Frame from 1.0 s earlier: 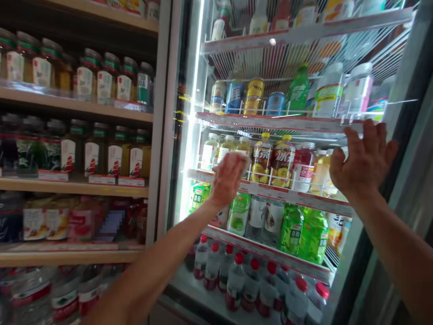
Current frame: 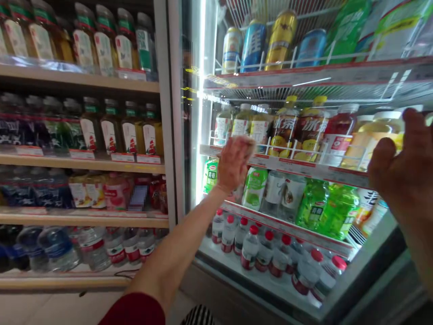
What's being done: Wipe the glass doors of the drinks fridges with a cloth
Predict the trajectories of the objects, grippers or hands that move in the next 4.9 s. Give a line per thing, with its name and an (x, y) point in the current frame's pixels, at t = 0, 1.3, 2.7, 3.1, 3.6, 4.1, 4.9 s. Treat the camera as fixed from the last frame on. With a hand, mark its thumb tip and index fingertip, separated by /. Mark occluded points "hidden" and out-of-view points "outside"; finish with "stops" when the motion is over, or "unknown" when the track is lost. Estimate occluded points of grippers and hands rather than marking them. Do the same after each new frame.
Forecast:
small pale cleaning cloth: (243, 148) (259, 133) (246, 167) (220, 160) (218, 177) (259, 196) (226, 173)
left hand: (241, 164)/(244, 144) (276, 158)/(287, 136) (246, 179)/(250, 165) (231, 174)/(229, 158) (227, 189)/(226, 176) (250, 205)/(259, 198) (239, 183)/(227, 166)

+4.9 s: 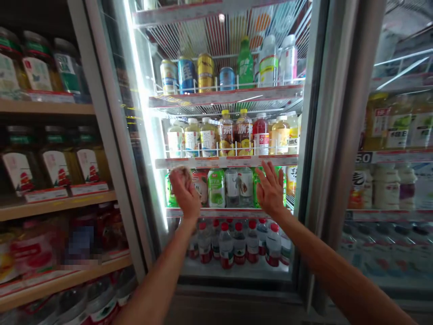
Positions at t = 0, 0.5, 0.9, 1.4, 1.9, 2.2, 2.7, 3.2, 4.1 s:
small pale cleaning cloth: (181, 177) (227, 177) (302, 166) (268, 186) (244, 204) (268, 194) (209, 219) (185, 200) (158, 192)
left hand: (195, 183)/(181, 171) (203, 190)/(209, 180) (209, 194)/(198, 178) unknown
right hand: (256, 186)/(252, 170) (214, 195)/(212, 181) (276, 179)/(279, 164) (261, 199)/(260, 185) (254, 214)/(248, 203) (260, 209)/(260, 197) (221, 220)/(208, 215) (191, 220)/(177, 215) (164, 212)/(152, 207)

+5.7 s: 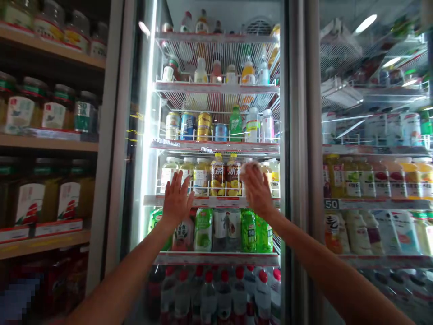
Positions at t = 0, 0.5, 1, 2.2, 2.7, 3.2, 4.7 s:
small pale cleaning cloth: (249, 169) (230, 154) (222, 137) (160, 171) (194, 195) (250, 141) (185, 91)
left hand: (193, 191)/(190, 175) (191, 170)/(187, 156) (172, 166)/(168, 153) (146, 212)/(139, 197) (163, 212)/(158, 196) (175, 164)/(169, 152) (156, 106)/(147, 92)
right hand: (251, 185)/(244, 171) (238, 163)/(229, 149) (220, 151)/(211, 135) (166, 188)/(154, 181) (205, 197)/(190, 190) (250, 154)/(246, 140) (187, 104)/(180, 90)

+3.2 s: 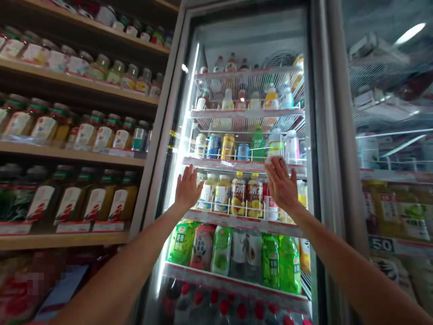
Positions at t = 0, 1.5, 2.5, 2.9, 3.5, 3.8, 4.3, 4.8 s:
small pale cleaning cloth: (274, 164) (215, 120) (202, 77) (245, 63) (277, 49) (234, 61) (254, 48) (211, 56)
left hand: (202, 182)/(198, 170) (191, 132)/(185, 121) (178, 96)/(178, 90) (199, 79)/(197, 72) (208, 81)/(204, 73) (206, 78)/(201, 68) (206, 80)/(202, 71) (179, 73)/(177, 66)
right hand: (274, 177)/(270, 163) (216, 130)/(212, 119) (196, 93)/(190, 82) (238, 77)/(234, 65) (265, 65)/(263, 54) (238, 69)/(233, 61) (243, 61)/(241, 49) (203, 71)/(199, 59)

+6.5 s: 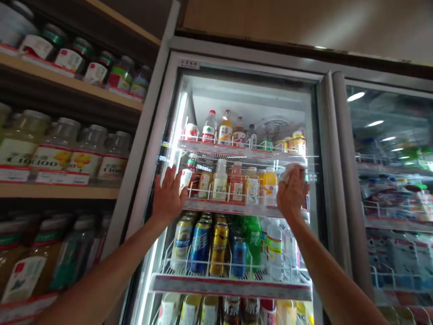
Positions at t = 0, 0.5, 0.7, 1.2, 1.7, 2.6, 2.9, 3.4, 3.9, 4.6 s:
small pale cleaning cloth: (292, 174) (253, 174) (229, 154) (219, 153) (255, 167) (284, 190) (227, 156) (225, 166) (230, 168) (195, 152)
left hand: (191, 188)/(187, 170) (267, 188)/(264, 170) (238, 166)/(236, 152) (237, 172)/(237, 158) (259, 180)/(261, 165) (276, 193)/(283, 180) (240, 173)/(240, 157) (227, 177)/(226, 162) (225, 176)/(226, 162) (209, 166)/(207, 150)

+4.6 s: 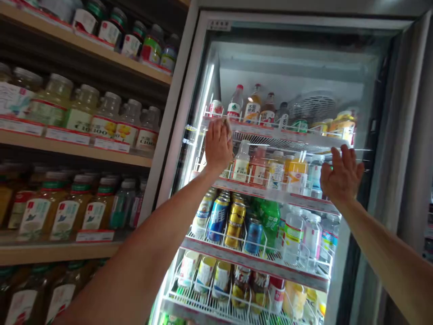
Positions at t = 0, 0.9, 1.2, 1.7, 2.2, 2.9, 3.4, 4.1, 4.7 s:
small pale cleaning cloth: (222, 127) (211, 145) (243, 168) (199, 154) (226, 163) (229, 169) (203, 152) (245, 184) (222, 155)
left hand: (235, 143)/(234, 126) (226, 163)/(225, 148) (240, 183)/(248, 169) (212, 171)/(212, 155) (232, 181)/(234, 164) (231, 188)/(241, 176) (218, 168)/(219, 152) (236, 194)/(248, 182) (230, 180)/(236, 164)

